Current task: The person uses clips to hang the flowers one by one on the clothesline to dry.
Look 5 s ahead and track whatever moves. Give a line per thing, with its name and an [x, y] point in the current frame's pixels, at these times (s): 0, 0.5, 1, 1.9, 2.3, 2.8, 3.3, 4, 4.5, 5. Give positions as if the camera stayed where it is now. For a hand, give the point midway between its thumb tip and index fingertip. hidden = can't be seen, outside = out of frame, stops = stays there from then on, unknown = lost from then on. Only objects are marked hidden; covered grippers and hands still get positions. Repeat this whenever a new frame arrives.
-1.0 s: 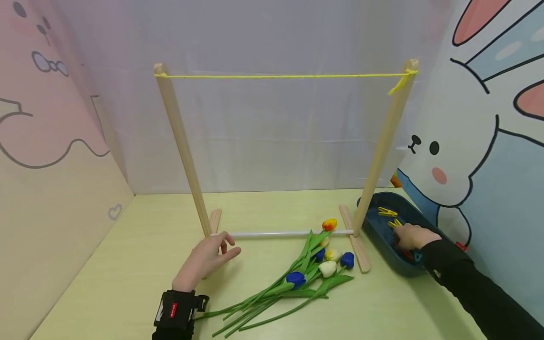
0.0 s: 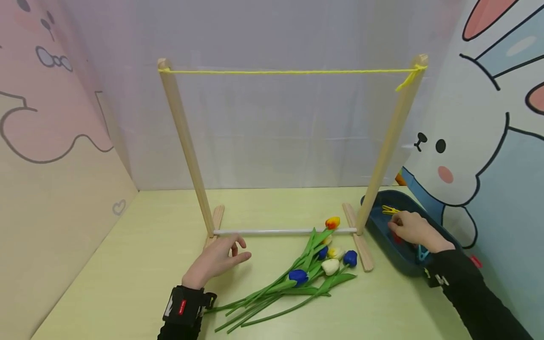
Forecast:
orange-red tulip: [303, 258] [303, 258] [303, 258] [304, 256] [296, 252] [285, 227] [278, 211] [229, 170] [214, 170] [206, 198]
red clip: [396, 236] [391, 228] [356, 223] [350, 225] [350, 223] [358, 215] stops
left hand: [247, 253] [258, 264] [274, 281] [265, 291] [255, 274] [244, 241] [225, 220] [173, 203] [157, 207] [147, 216]
right hand: [388, 228] [384, 210] [351, 208] [344, 213] [346, 211] [358, 202] stops

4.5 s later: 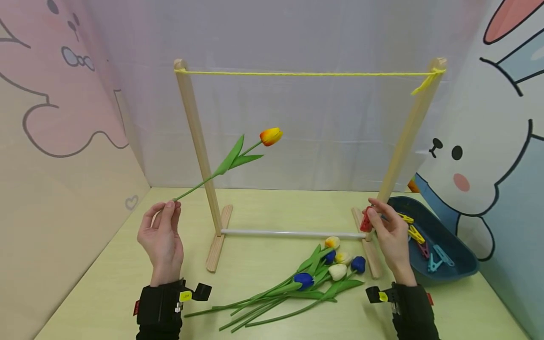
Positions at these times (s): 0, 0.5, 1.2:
orange-red tulip: [224, 169] [216, 197] [210, 197]
red clip: [366, 220] [365, 220] [359, 202]
left hand: [168, 203] [159, 211] [167, 179]

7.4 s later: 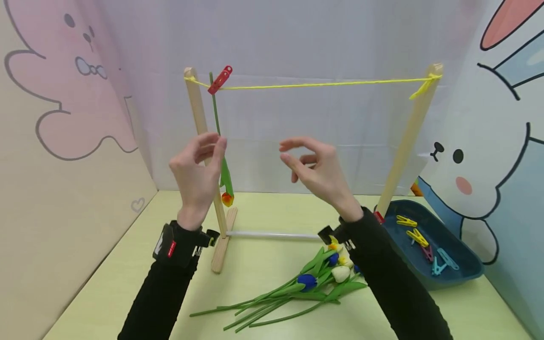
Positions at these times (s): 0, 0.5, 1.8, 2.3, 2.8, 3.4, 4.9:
left hand: [221, 139] [265, 222] [277, 265] stops
right hand: [282, 152] [339, 212] [411, 237] [420, 244] unknown

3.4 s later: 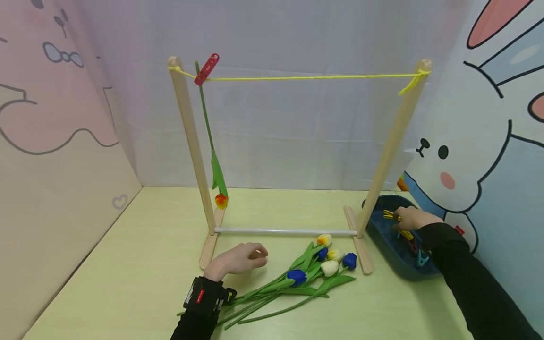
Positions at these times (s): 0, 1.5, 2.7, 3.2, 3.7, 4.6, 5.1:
yellow clip: [405, 233] hidden [385, 212] [357, 206] [360, 213] stops
right hand: [393, 225] [396, 218] [382, 202] [353, 203] [356, 201] [352, 205] [353, 206]

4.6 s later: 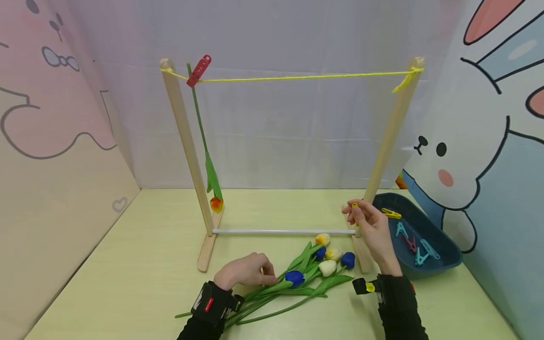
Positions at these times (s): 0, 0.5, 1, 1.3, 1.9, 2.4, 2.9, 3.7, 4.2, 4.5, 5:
yellow-and-white tulip: [276, 279] [275, 275] [272, 266] [269, 263] [261, 258] [260, 251] [260, 234] [253, 201] [228, 200] [222, 200] [221, 202]
left hand: [274, 284] [273, 280] [267, 270] [265, 267] [255, 265] [252, 259] [250, 244] [234, 211] [218, 203] [213, 203] [212, 203]

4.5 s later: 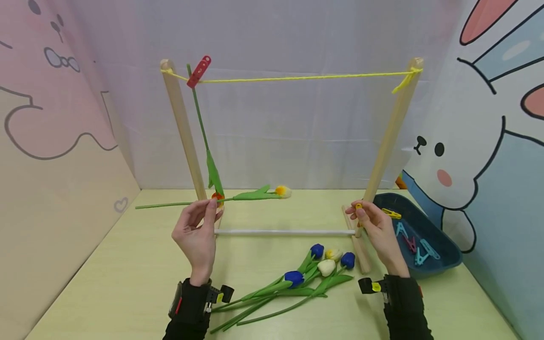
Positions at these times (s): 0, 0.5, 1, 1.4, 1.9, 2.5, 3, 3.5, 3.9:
yellow-and-white tulip: [222, 200] [221, 202] [222, 197] [227, 185] [230, 173] [229, 156] [231, 147] [230, 140] [230, 138]
yellow clip: [359, 212] [355, 212] [343, 208] [340, 195] [333, 182] [319, 160] [300, 140] [270, 98] [245, 68]
left hand: [213, 203] [212, 203] [220, 195] [224, 183] [229, 170] [230, 157] [233, 147] [231, 140] [232, 137]
right hand: [352, 207] [349, 208] [341, 199] [340, 186] [333, 175] [320, 160] [302, 137] [272, 90] [246, 59]

